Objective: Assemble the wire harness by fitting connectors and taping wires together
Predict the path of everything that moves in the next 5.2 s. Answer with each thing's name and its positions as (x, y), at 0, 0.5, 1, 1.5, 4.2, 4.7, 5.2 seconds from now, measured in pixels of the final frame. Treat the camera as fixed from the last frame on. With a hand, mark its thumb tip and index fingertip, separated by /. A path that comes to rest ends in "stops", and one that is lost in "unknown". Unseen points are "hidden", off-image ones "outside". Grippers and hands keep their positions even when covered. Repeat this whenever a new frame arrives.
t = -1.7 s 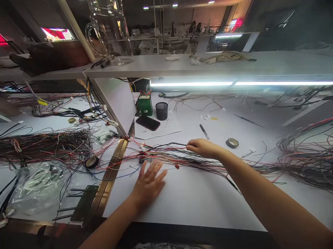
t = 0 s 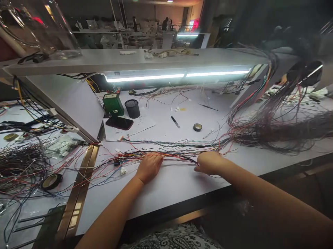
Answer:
red and black wire harness bundle: (177, 158) (182, 160) (186, 164) (169, 167) hidden (179, 155) (151, 158)
left hand: (162, 160)/(164, 161) (164, 172)/(172, 167) (202, 188)/(199, 166) (163, 152)/(171, 153) (163, 120)/(165, 116) (174, 183)/(178, 183) (106, 167)/(117, 157)

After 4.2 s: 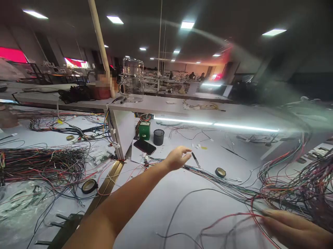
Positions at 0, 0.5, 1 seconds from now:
red and black wire harness bundle: hidden (207, 197) (178, 191)
left hand: (190, 155)/(191, 151) (199, 229)/(203, 232) (143, 186)/(149, 179)

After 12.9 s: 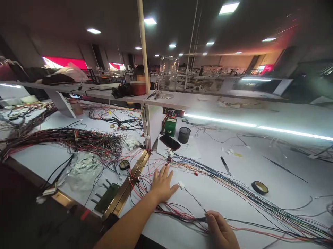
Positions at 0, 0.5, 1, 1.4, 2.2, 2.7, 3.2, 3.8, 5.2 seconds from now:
red and black wire harness bundle: (190, 219) (189, 218) (188, 217) (199, 216) (200, 218) (198, 223) (200, 224) (196, 220) (197, 225)
small white plastic connector housing: hidden hidden hidden hidden (190, 196) (200, 200) (201, 201) (199, 202) (200, 211)
left hand: (178, 187)/(173, 172) (179, 194)/(182, 194) (230, 122)/(234, 101) (223, 111)/(220, 108) (193, 193)/(189, 183) (204, 205)/(199, 190) (204, 201)/(200, 194) (210, 207)/(205, 200) (199, 227)/(200, 215)

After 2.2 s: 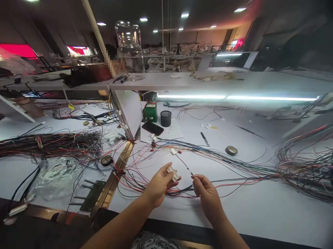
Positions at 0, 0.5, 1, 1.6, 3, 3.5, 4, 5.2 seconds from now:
red and black wire harness bundle: (183, 190) (182, 194) (183, 194) (180, 192) (181, 195) (178, 192) (162, 196) (165, 184)
small white plastic connector housing: (174, 174) (183, 175) (184, 175) (183, 177) (184, 183) (193, 176) (175, 209) (173, 221)
left hand: (174, 171)/(172, 163) (185, 178)/(181, 166) (184, 175)/(181, 169) (189, 179)/(186, 174) (182, 197)/(184, 186) (136, 171)/(140, 169) (110, 175)/(115, 172) (116, 180)/(118, 174)
right hand: (196, 179)/(192, 179) (187, 184)/(185, 186) (188, 184)/(186, 185) (186, 182)/(184, 185) (186, 188)/(184, 190) (194, 184)/(191, 183) (180, 211)/(178, 213) (181, 187)/(180, 183)

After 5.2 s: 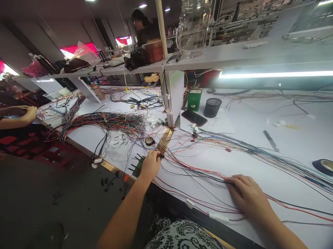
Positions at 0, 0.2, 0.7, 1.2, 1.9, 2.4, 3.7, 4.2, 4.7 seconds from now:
red and black wire harness bundle: (208, 176) (206, 174) (193, 172) (194, 178) (199, 179) (203, 178) (202, 180) (206, 179) (209, 184)
left hand: (158, 158)/(160, 154) (162, 158)/(162, 157) (164, 155)/(164, 153) (159, 160)/(160, 156) (167, 161)/(167, 159) (165, 160)/(164, 160) (166, 160)/(169, 164) (161, 160)/(162, 157) (163, 162)/(168, 160)
right hand: (229, 186)/(226, 181) (228, 186)/(225, 181) (212, 177)/(206, 168) (173, 158)/(171, 161) (172, 161)/(173, 163) (174, 165)/(168, 168) (171, 161)/(176, 157) (176, 164)/(177, 159) (173, 168)/(171, 170)

